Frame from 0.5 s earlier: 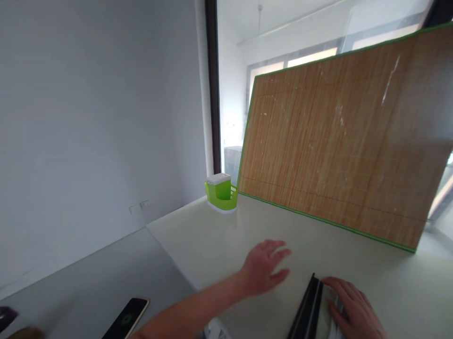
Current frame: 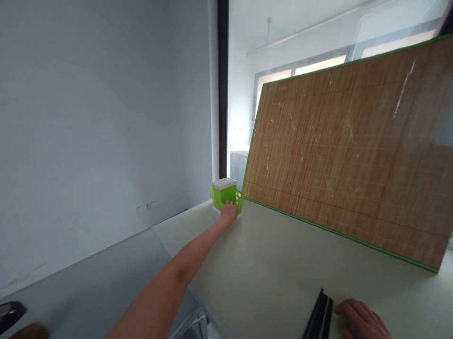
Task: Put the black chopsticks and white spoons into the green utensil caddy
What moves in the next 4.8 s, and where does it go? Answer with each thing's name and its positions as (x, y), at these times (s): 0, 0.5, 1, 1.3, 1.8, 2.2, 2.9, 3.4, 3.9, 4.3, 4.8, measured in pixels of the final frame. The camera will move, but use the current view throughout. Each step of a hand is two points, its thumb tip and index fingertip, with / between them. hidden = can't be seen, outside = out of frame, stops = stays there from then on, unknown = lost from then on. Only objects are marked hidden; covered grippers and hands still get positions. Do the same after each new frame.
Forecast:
green utensil caddy: (226, 197) (270, 221) (332, 251) (337, 253) (341, 257) (340, 255) (358, 270) stops
pair of black chopsticks: (313, 315) (313, 315) (313, 315) (313, 315) (313, 315) (313, 315) (324, 318) (309, 299) (299, 285) (288, 280) (289, 254)
left hand: (248, 212)/(245, 206) (291, 240)/(293, 240) (380, 287)/(374, 283) (391, 301)/(386, 296) (320, 263)/(322, 250) (321, 257)/(321, 243) (317, 329)/(307, 311) (294, 307)/(297, 303) (289, 296)/(292, 298) (291, 260)/(293, 260) (291, 241)/(290, 237)

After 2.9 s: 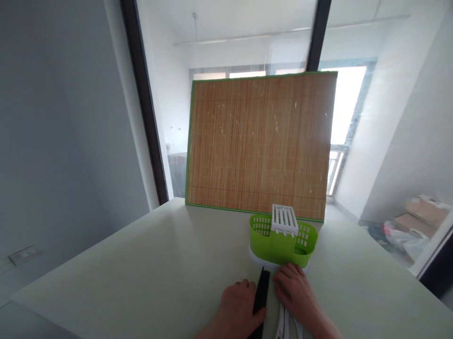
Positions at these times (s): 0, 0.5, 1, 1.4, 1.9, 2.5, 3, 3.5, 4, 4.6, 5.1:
pair of black chopsticks: (260, 299) (249, 288) (240, 279) (226, 281) (226, 254) (253, 262) (253, 267) (254, 268) (236, 198) (268, 215) (267, 215)
left hand: (261, 308)/(254, 297) (242, 300)/(245, 295) (237, 292)/(241, 291) (234, 256)/(237, 256) (233, 238)/(233, 234) (256, 262)/(258, 254) (257, 267)/(258, 265) (257, 270)/(257, 268) (243, 198)/(243, 197) (271, 217)/(271, 216) (264, 215)/(264, 208)
right hand: (279, 285)/(275, 284) (282, 282)/(277, 282) (281, 283)/(276, 282) (277, 283)/(271, 281) (242, 320)/(239, 318) (253, 288)/(254, 293) (250, 295)/(252, 300) (251, 299)/(252, 303) (256, 292)/(250, 285) (259, 288)/(254, 290) (259, 290)/(254, 291)

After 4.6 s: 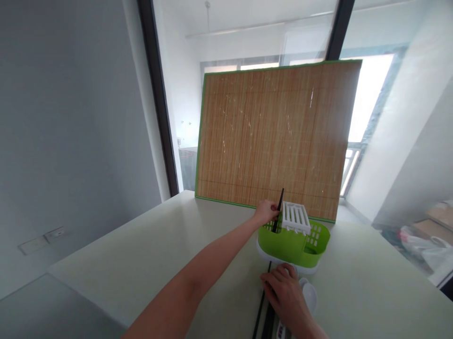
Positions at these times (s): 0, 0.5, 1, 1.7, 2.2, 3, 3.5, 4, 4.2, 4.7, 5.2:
pair of black chopsticks: hidden hidden (263, 302) (223, 264) (233, 284) (240, 256) (267, 260) (269, 261) (261, 241) (272, 201) (275, 212)
left hand: (281, 214)/(280, 213) (274, 212)/(274, 205) (272, 300)/(259, 291) (233, 263)/(236, 260) (232, 261)/(236, 259) (249, 240)/(251, 236) (268, 258)/(270, 255) (270, 266)/(272, 263) (264, 241)/(265, 238) (275, 198)/(273, 196) (277, 214)/(277, 212)
right hand: (267, 283)/(262, 284) (267, 284)/(262, 285) (278, 278)/(272, 278) (274, 284)/(268, 284) (273, 283)/(267, 285) (267, 286)/(262, 276) (262, 287)/(264, 291) (262, 288)/(263, 290) (264, 289)/(261, 281) (270, 284)/(262, 273) (271, 285)/(261, 278)

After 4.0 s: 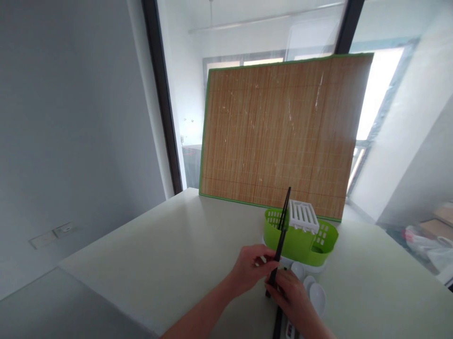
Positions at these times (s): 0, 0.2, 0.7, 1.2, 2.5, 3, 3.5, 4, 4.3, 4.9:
pair of black chopsticks: (277, 259) (270, 239) (278, 199) (281, 210) stops
pair of black chopsticks: (278, 322) (278, 322) (278, 322) (278, 322) (281, 303) (267, 279) (253, 284) (273, 268) (280, 265) (277, 262)
left hand: (278, 264)/(280, 261) (272, 239)/(274, 236) (281, 196)/(279, 194) (282, 212)/(282, 211) (291, 311)/(277, 291) (266, 285)/(263, 278) (265, 277)/(268, 277) (278, 260)/(276, 256) (283, 267)/(282, 262) (281, 259)/(279, 255)
right hand: (269, 285)/(270, 287) (271, 287)/(267, 279) (277, 282)/(269, 271) (277, 283)/(268, 275) (294, 267)/(291, 260) (288, 273)/(283, 265) (283, 278)/(289, 290) (270, 285)/(276, 294) (272, 285)/(274, 291) (271, 288)/(271, 292)

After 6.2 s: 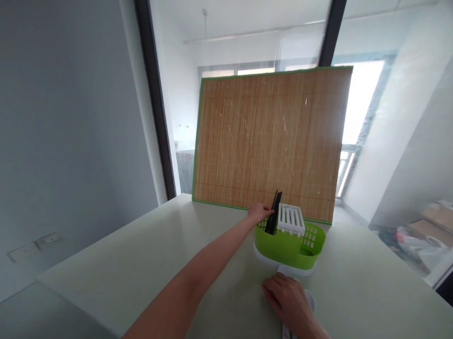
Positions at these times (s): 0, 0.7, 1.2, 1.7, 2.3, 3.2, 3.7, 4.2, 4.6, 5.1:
white spoon: (285, 271) (281, 274) (265, 261) (270, 266) (257, 200) (265, 216) stops
white spoon: (294, 286) (294, 286) (294, 286) (294, 286) (294, 286) (294, 286) (287, 337) (262, 265) stops
left hand: (275, 210)/(269, 210) (283, 274)/(280, 271) (261, 240)/(263, 243) (267, 250)/(268, 250) (252, 188)/(252, 188) (260, 221)/(261, 217) (293, 288)/(293, 287) (262, 244)/(262, 245) (259, 250)/(260, 250) (259, 249)/(261, 248)
right hand: (267, 288)/(266, 293) (263, 295)/(270, 309) (273, 276)/(277, 273) (268, 278)/(271, 286) (271, 281)/(267, 271) (270, 286)/(268, 289) (270, 293)/(275, 304) (269, 281)/(274, 283) (265, 287)/(263, 290) (265, 290)/(263, 287)

